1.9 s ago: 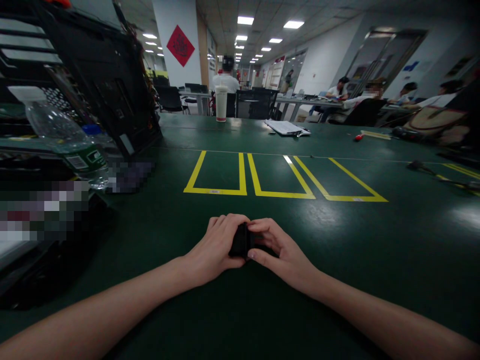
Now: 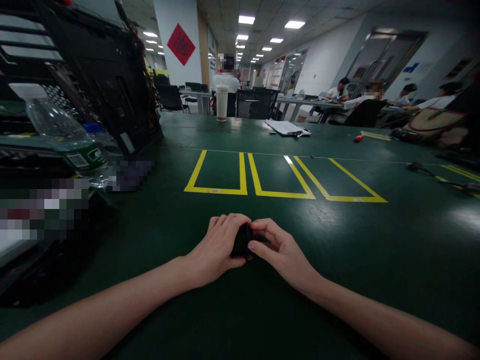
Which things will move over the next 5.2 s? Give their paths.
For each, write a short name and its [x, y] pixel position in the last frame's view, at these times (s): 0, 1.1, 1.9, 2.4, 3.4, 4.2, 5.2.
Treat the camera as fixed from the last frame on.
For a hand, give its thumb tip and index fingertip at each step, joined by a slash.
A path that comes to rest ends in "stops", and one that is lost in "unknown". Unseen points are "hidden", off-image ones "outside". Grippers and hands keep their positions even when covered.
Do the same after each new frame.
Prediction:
right hand: [254, 244]/[249, 230] [254, 253]/[250, 235] [254, 247]/[250, 238] [252, 254]/[248, 236] [253, 248]/[250, 235] [252, 252]/[252, 239] [251, 251]/[247, 234]

